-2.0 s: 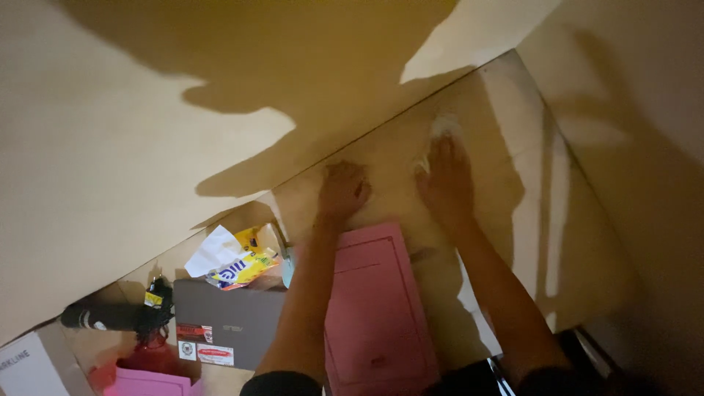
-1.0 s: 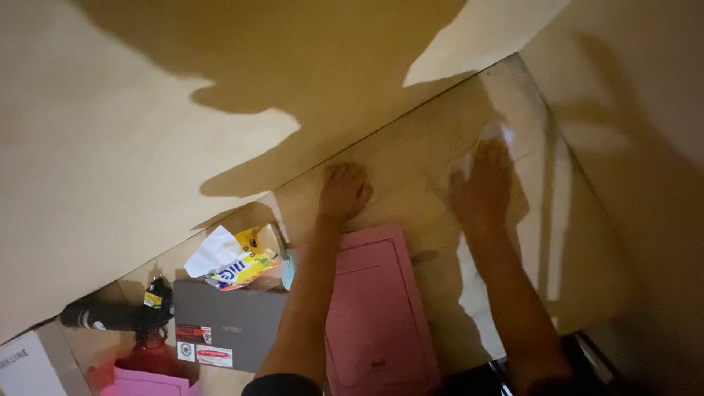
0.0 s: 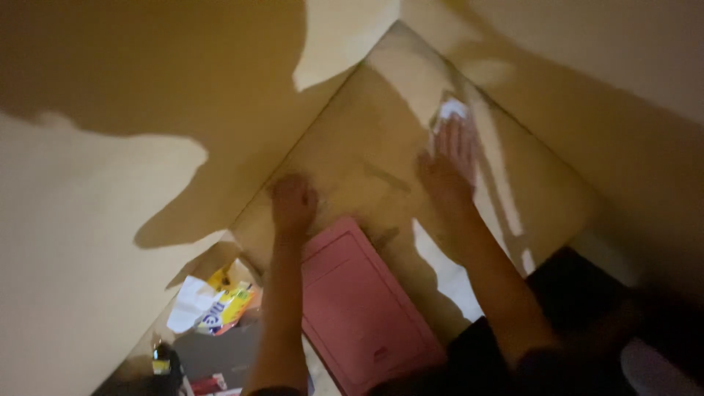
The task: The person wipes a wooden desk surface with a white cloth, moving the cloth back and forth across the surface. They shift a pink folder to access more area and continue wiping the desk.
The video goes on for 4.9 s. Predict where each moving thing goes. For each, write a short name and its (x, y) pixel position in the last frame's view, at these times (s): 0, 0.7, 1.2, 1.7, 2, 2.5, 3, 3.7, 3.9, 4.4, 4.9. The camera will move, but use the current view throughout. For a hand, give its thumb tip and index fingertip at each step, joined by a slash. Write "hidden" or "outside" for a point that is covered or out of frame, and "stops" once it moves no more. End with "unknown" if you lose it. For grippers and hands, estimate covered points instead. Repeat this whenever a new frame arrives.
white tissue: (450, 119) (512, 186) (466, 221) (476, 216) (473, 224) (498, 222) (512, 222) (550, 215) (508, 227) (476, 208) (460, 124)
white tissue: (311, 200) hidden hidden (356, 191) (420, 215) (426, 212) (382, 182) (390, 184) (390, 181) (383, 179) (383, 176)
left hand: (313, 188)/(306, 194) (309, 186)/(303, 193) (317, 195)/(302, 194) (339, 193)/(343, 186) (422, 211)/(407, 193) (443, 215)/(421, 189) (408, 183)/(379, 160) (409, 185)/(384, 159) stops
right hand: (421, 154)/(441, 123) (479, 209)/(508, 181) (438, 251)/(456, 224) (454, 244)/(468, 220) (452, 255)/(463, 229) (465, 239)/(493, 215) (484, 228)/(509, 209) (497, 231)/(523, 207) (477, 240)/(508, 218) (450, 234)/(473, 208) (430, 157)/(453, 125)

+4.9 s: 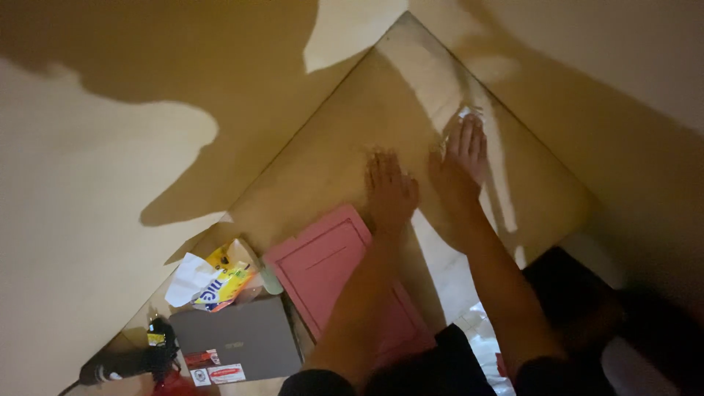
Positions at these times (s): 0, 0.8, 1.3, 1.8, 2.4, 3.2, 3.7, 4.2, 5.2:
white tissue: (466, 121) (365, 75) (443, 78) (521, 219) (567, 206) (557, 206) (558, 205) (561, 211) (565, 209)
white tissue: (386, 167) (384, 171) (392, 171) (385, 177) (473, 260) (393, 200) (367, 191) (322, 126) (428, 204)
left hand: (411, 178)/(394, 152) (413, 182)/(398, 164) (405, 173)/(396, 158) (400, 180)/(379, 157) (489, 276)/(478, 245) (415, 200)/(381, 185) (403, 198)/(373, 185) (362, 125)/(327, 117) (458, 235)/(439, 203)
right hand: (433, 152)/(459, 121) (345, 108)/(350, 71) (417, 110)/(433, 79) (498, 229)/(518, 210) (533, 208)/(561, 196) (534, 216)/(561, 197) (537, 218)/(560, 198) (526, 219)/(548, 211) (536, 221)/(562, 204)

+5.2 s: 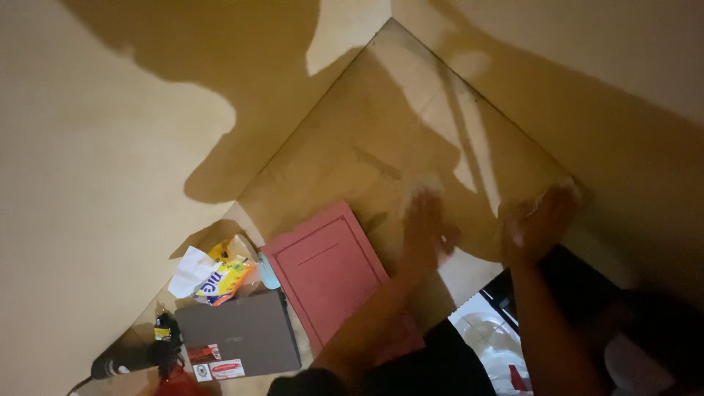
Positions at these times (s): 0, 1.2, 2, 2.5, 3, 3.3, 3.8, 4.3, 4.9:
white tissue: (559, 191) (561, 195) (558, 196) (504, 233) (466, 185) (474, 134) (427, 104) (337, 134) (350, 108)
white tissue: (424, 192) (467, 171) (374, 171) (304, 161) (306, 164) (308, 167) (311, 171) (315, 179) (310, 180)
left hand: (454, 223)/(434, 191) (471, 206)/(472, 189) (397, 187)/(385, 170) (319, 162)/(299, 154) (321, 159)/(320, 154) (318, 159)/(315, 161) (314, 160)/(311, 165) stops
right hand: (531, 205)/(556, 187) (532, 201)/(556, 185) (521, 203)/(552, 185) (479, 240)/(503, 221) (447, 212)/(464, 185) (440, 144)/(469, 127) (402, 132)/(419, 97) (346, 151)/(336, 132) (357, 126)/(349, 108)

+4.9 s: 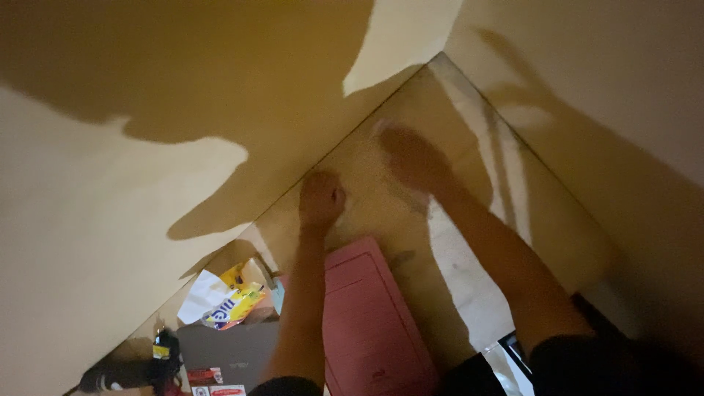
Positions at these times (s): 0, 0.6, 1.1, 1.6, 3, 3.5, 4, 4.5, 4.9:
white tissue: (385, 134) (487, 176) (472, 267) (477, 337) outside outside outside (476, 395) (503, 304)
white tissue: (334, 205) (336, 199) (331, 202) (324, 206) outside outside outside (417, 389) (377, 350)
left hand: (338, 186)/(334, 189) (336, 179)/(331, 186) (342, 173)/(334, 178) (329, 217)/(324, 213) outside outside outside (407, 395)/(407, 369) (371, 360)/(374, 337)
right hand: (390, 155)/(383, 134) (467, 199)/(483, 182) (452, 291)/(463, 267) (493, 328)/(487, 333) outside outside outside outside/(510, 389) (482, 324)/(488, 302)

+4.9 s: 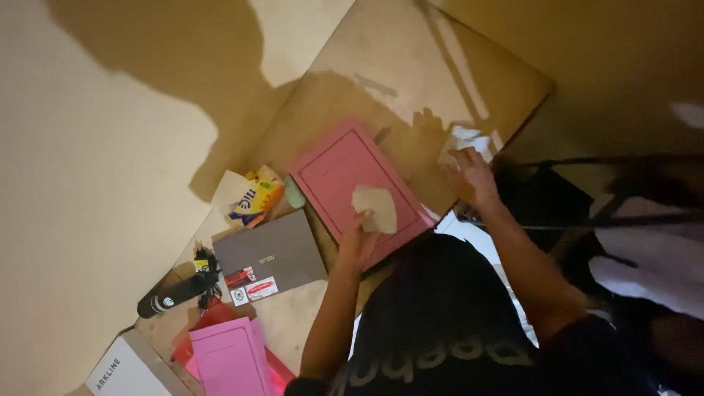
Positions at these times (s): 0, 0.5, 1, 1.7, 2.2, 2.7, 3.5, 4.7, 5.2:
white tissue: (466, 144) (461, 137) (434, 103) (430, 112) (424, 41) (426, 68) (397, 33) (362, 14) (355, 54)
white tissue: (375, 208) (349, 181) (305, 107) (320, 118) stops
left hand: (370, 212)/(371, 202) (351, 176)/(341, 179) (307, 121)/(301, 98) (328, 117)/(323, 112) (325, 122)/(321, 115) (327, 122)/(323, 120) (327, 119)/(322, 113) stops
right hand: (455, 167)/(455, 148) (434, 155)/(446, 124) (419, 119)/(425, 96) (412, 126)/(417, 104) (404, 62)/(411, 37) (403, 95)/(410, 61) (373, 57)/(380, 30) (344, 31)/(348, 11) (344, 74)/(343, 49)

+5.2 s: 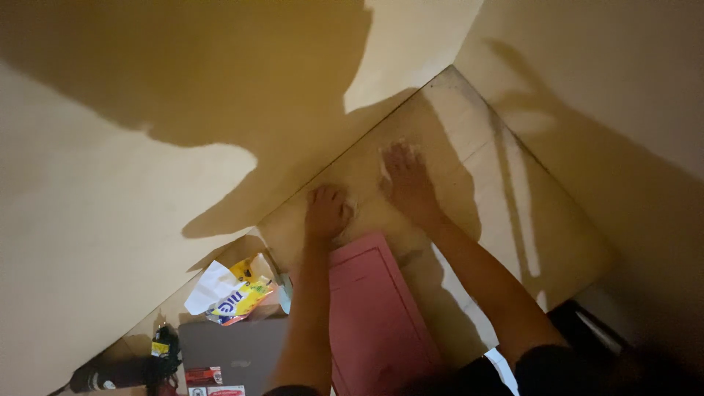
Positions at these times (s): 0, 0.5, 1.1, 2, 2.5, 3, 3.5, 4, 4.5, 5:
white tissue: (398, 158) (422, 134) (465, 141) (518, 256) (538, 286) (523, 283) (509, 235) (487, 174) (469, 180) (399, 142)
right hand: (381, 177)/(385, 147) (395, 149)/(407, 122) (438, 156)/(455, 127) (517, 257)/(520, 238) (524, 288)/(545, 266) (496, 280)/(526, 261) (483, 241)/(512, 220) (457, 184)/(480, 162) (431, 195)/(450, 169) (379, 160)/(383, 133)

